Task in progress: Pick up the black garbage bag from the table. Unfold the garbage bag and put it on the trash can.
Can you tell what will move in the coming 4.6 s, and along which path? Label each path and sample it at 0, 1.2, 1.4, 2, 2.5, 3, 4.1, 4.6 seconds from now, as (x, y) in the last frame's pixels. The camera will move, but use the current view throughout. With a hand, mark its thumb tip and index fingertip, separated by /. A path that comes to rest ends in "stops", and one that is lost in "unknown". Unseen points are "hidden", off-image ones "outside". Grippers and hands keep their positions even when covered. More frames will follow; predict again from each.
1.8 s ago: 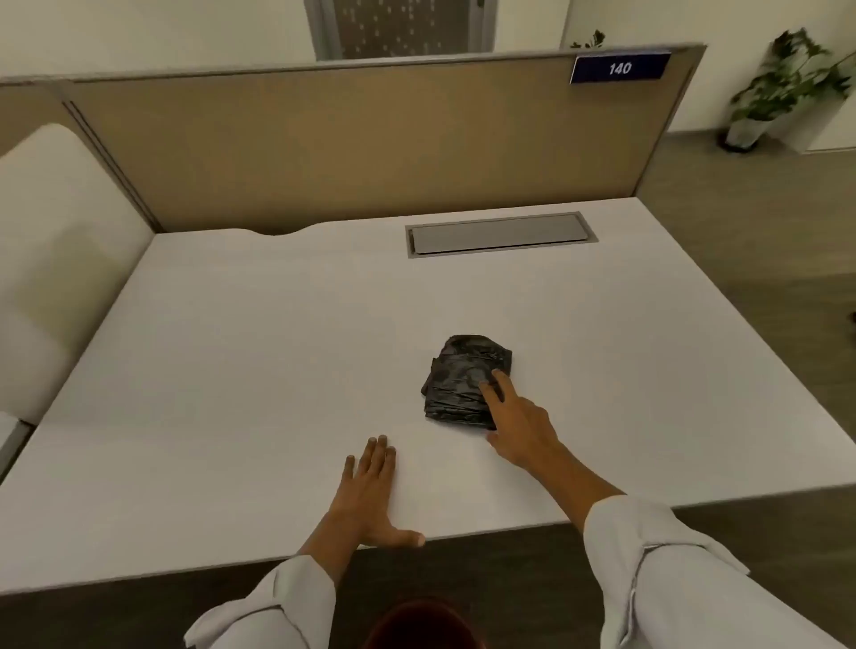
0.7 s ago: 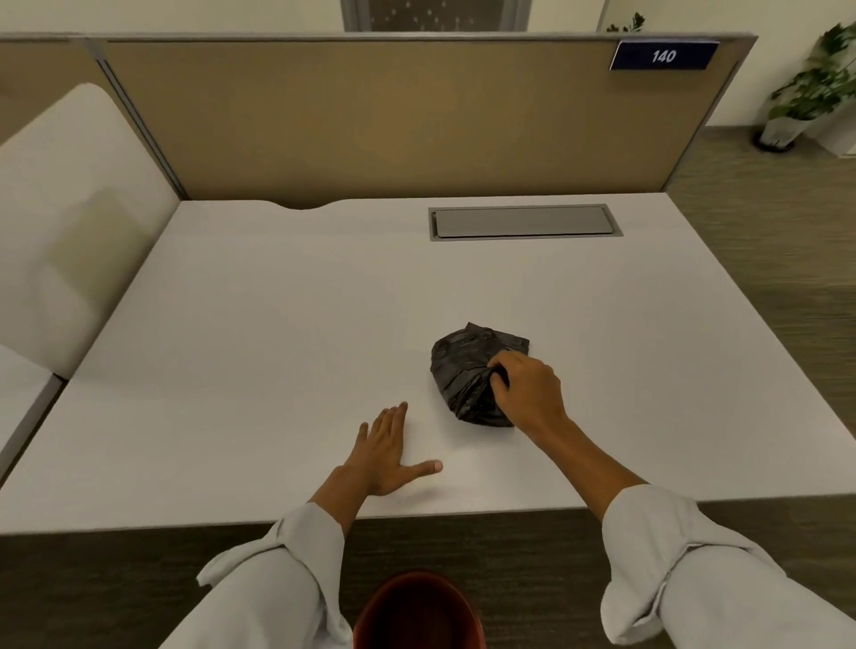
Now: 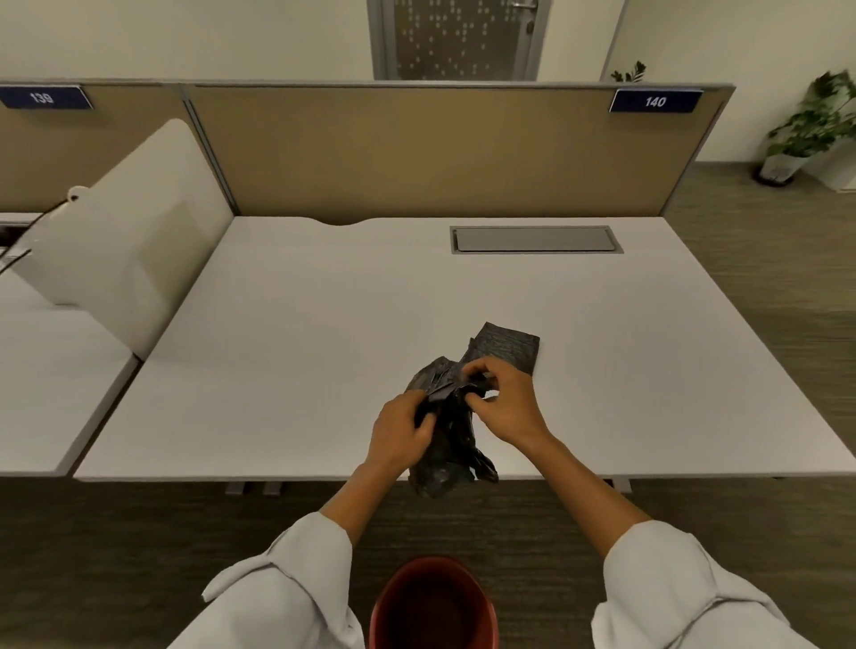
black garbage bag: (448, 428) (436, 530) (439, 537) (445, 568) (440, 608) (450, 636) outside outside
left hand: (433, 412)/(436, 406) (387, 484)/(369, 492) (411, 518)/(382, 496) (412, 522)/(391, 514) (374, 547)/(400, 539) (384, 585)/(380, 553) outside/(375, 577) (379, 643)/(390, 578)
right hand: (467, 392)/(463, 373) (472, 458)/(478, 487) (462, 455)/(475, 498) (457, 514)/(496, 481) (492, 544)/(498, 547) (493, 556)/(482, 558) (485, 604)/(464, 567) (479, 624)/(469, 577)

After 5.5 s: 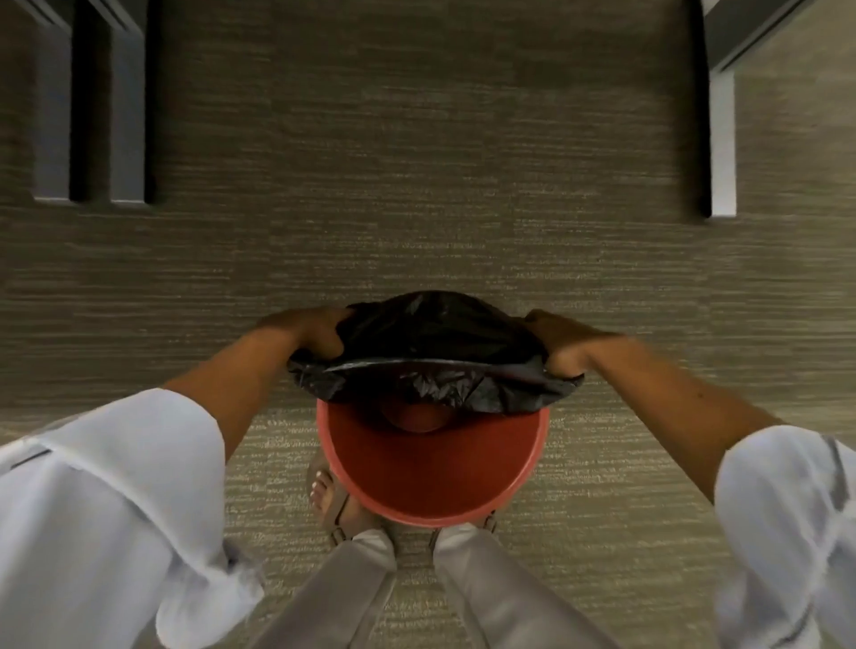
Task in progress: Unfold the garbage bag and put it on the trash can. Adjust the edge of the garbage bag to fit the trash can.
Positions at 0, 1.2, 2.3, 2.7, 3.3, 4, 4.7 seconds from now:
black garbage bag: (436, 353) (428, 408) (439, 403) stops
left hand: (335, 359)/(364, 323) (316, 465)/(316, 470) (322, 385)/(327, 394) (321, 395)/(331, 394) (312, 392)/(329, 392) (312, 426)/(302, 412) (329, 396)/(335, 407)
right hand: (525, 358)/(514, 347) (517, 524)/(514, 508) (558, 400)/(537, 405) (534, 409)/(522, 412) (536, 384)/(535, 379) (541, 388)/(529, 377) (548, 363)/(532, 391)

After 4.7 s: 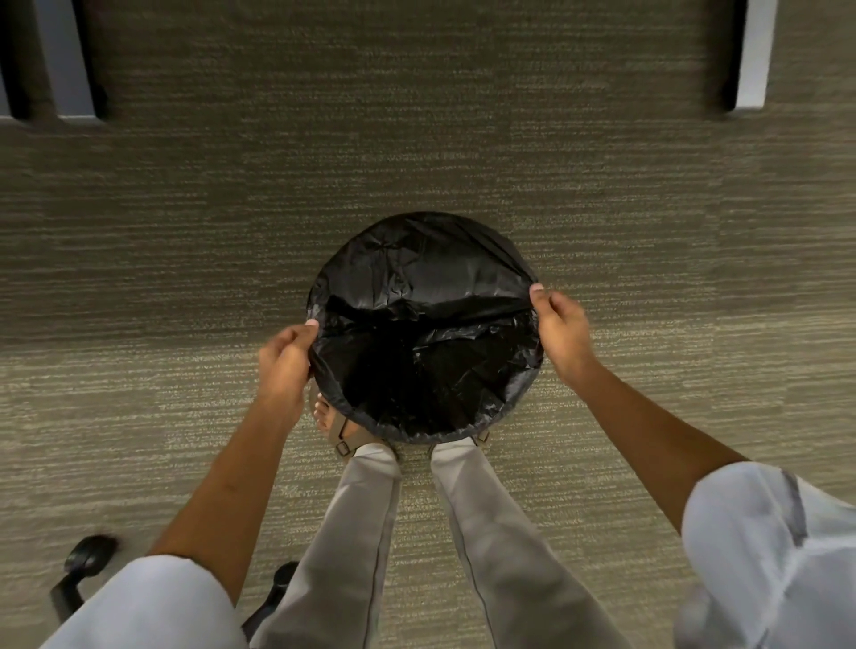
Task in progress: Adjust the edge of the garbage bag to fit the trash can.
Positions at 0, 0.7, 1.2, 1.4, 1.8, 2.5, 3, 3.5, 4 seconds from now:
left hand: (315, 322)/(323, 332) (305, 322)/(317, 333) (321, 360)/(324, 347) (315, 357)/(318, 347) (330, 317)/(304, 317) (391, 213)/(390, 233) (384, 213)/(379, 233) (368, 230)/(375, 248) (328, 245)/(338, 265)
right hand: (539, 281)/(522, 310) (563, 300)/(547, 317) (515, 362)/(523, 348) (513, 367)/(520, 352) (517, 369)/(522, 354) (516, 246)/(509, 262) (511, 271)/(498, 283) (529, 257)/(520, 285) (555, 295)/(554, 306)

